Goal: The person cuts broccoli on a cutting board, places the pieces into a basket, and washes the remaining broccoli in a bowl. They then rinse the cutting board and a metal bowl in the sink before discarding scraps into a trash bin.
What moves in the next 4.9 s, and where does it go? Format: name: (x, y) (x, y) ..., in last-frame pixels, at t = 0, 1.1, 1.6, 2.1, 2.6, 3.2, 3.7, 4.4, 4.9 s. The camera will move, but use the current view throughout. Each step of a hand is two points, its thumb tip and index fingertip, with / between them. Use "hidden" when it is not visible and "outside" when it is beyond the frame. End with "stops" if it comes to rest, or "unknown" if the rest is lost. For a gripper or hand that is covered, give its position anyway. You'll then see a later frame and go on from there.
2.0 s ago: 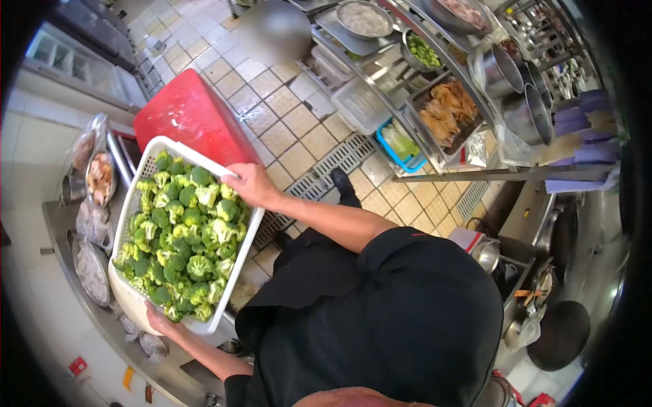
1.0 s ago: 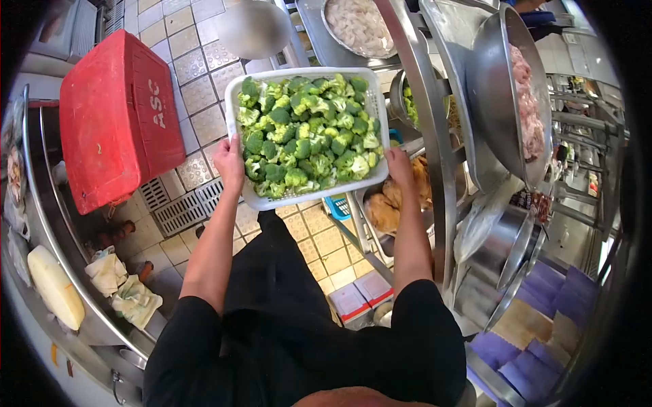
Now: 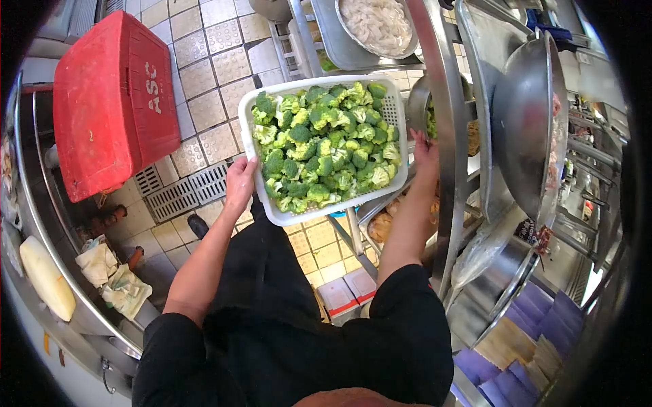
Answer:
white plastic basket of broccoli: (325, 147) (337, 117) (321, 136) stops
metal bowl of chopped green vegetables: (428, 112) (431, 109) (418, 149) hidden hidden hidden hidden hidden hidden
left hand: (254, 157)/(258, 167) (318, 131)/(312, 130) (114, 257)/(115, 255) (76, 310)/(71, 303) (141, 357)/(144, 357) (47, 279)/(37, 276) (94, 335)/(97, 337) (171, 376)/(176, 379) (156, 366)/(168, 372)
right hand: (430, 134)/(427, 131) (434, 139)/(427, 138) (275, 147)/(276, 147) (89, 278)/(89, 270) (33, 283)/(22, 265) (89, 361)/(86, 358) (30, 273)/(16, 255) (39, 290)/(33, 285) (82, 335)/(73, 334)

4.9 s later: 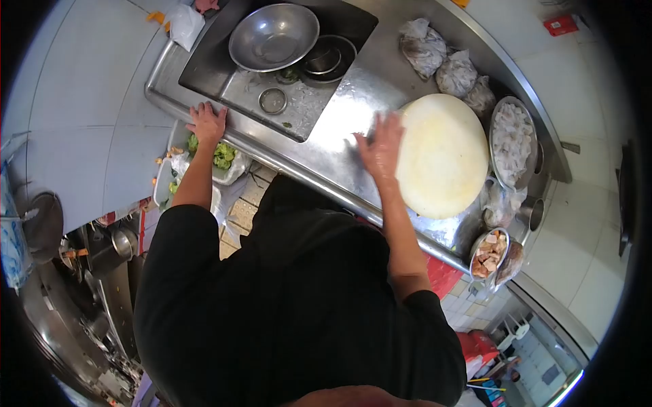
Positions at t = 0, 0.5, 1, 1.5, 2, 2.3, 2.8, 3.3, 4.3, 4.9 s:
round cream cutting board: (439, 156) (439, 156) (439, 156) (439, 156) (439, 156) (439, 156) (439, 156) (437, 157) (438, 156) (411, 117)
small piece of white fish: hidden hidden hidden hidden (292, 88) (350, 122) (524, 168) hidden hidden hidden
knotted clear plastic bag of food: (423, 48) (423, 48) (423, 48) (423, 48) (423, 48) (423, 48) (423, 48) (423, 48) (451, 79) (455, 65)
knotted clear plastic bag of food: (455, 73) (455, 73) (455, 73) (455, 73) (455, 73) (455, 73) (455, 73) (455, 73) (479, 84) (476, 90)
left hand: (225, 109)/(206, 103) (250, 89)/(247, 83) (257, 95)/(259, 89) (236, 99)/(236, 95) (284, 90)/(290, 91) (351, 122)/(356, 120) (357, 125)/(357, 124) (421, 48)/(406, 36) (474, 73)/(468, 67) outside
right hand: (358, 136)/(381, 114) (318, 138)/(336, 115) (322, 138)/(338, 118) (325, 137)/(341, 116) (324, 129)/(347, 114) (354, 126)/(357, 121) (522, 163)/(528, 170) (466, 188)/(468, 194) (468, 189)/(466, 191) (430, 163)/(429, 172)

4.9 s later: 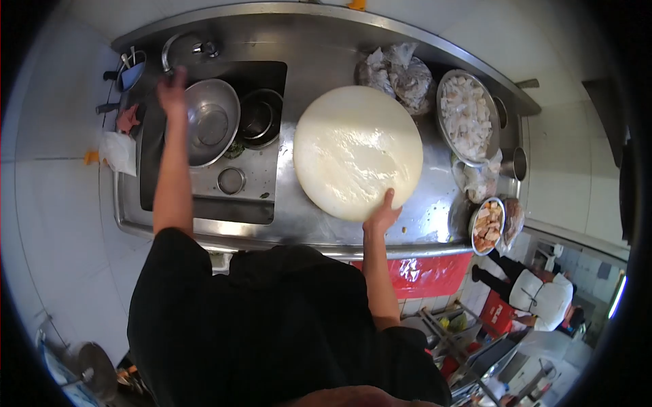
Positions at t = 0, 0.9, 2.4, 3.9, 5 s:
round cream cutting board: (358, 153) (309, 92) (308, 92) (311, 95) (307, 93)
curved metal faucet: (173, 45) (222, 20) (212, 29) stops
left hand: (181, 70)/(166, 77) (210, 51)/(205, 49) (268, 67)/(263, 49) (319, 142)/(318, 108) (328, 125)/(308, 105)
right hand: (392, 191)/(396, 194) (325, 130)/(340, 141) (275, 111)/(297, 94) (391, 211)/(399, 208) (396, 195)/(408, 177)

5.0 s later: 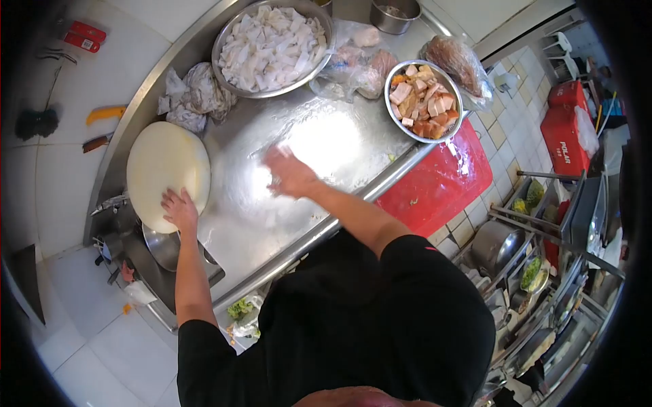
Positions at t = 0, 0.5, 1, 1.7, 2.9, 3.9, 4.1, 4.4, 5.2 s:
small cylindrical steel pot: (394, 12) (394, 12) (394, 12) (413, 12) (194, 291) (200, 272) stops
crumpled clear and green plastic wrap: hidden (259, 334) (259, 334) (259, 334) (245, 350) (263, 334) stops
left hand: (183, 190)/(167, 190) (184, 190)/(167, 190) (184, 192)/(168, 191) (203, 189)/(191, 182) (243, 329)/(244, 331) (260, 331)/(258, 332) (254, 341)/(256, 343) (232, 337)/(237, 336) (228, 333)/(229, 333)
right hand: (271, 184)/(268, 158) (265, 146)/(267, 117) (355, 40)/(359, 31) (411, 29)/(417, 26) (202, 293)/(202, 286) (214, 279)/(214, 276) stops

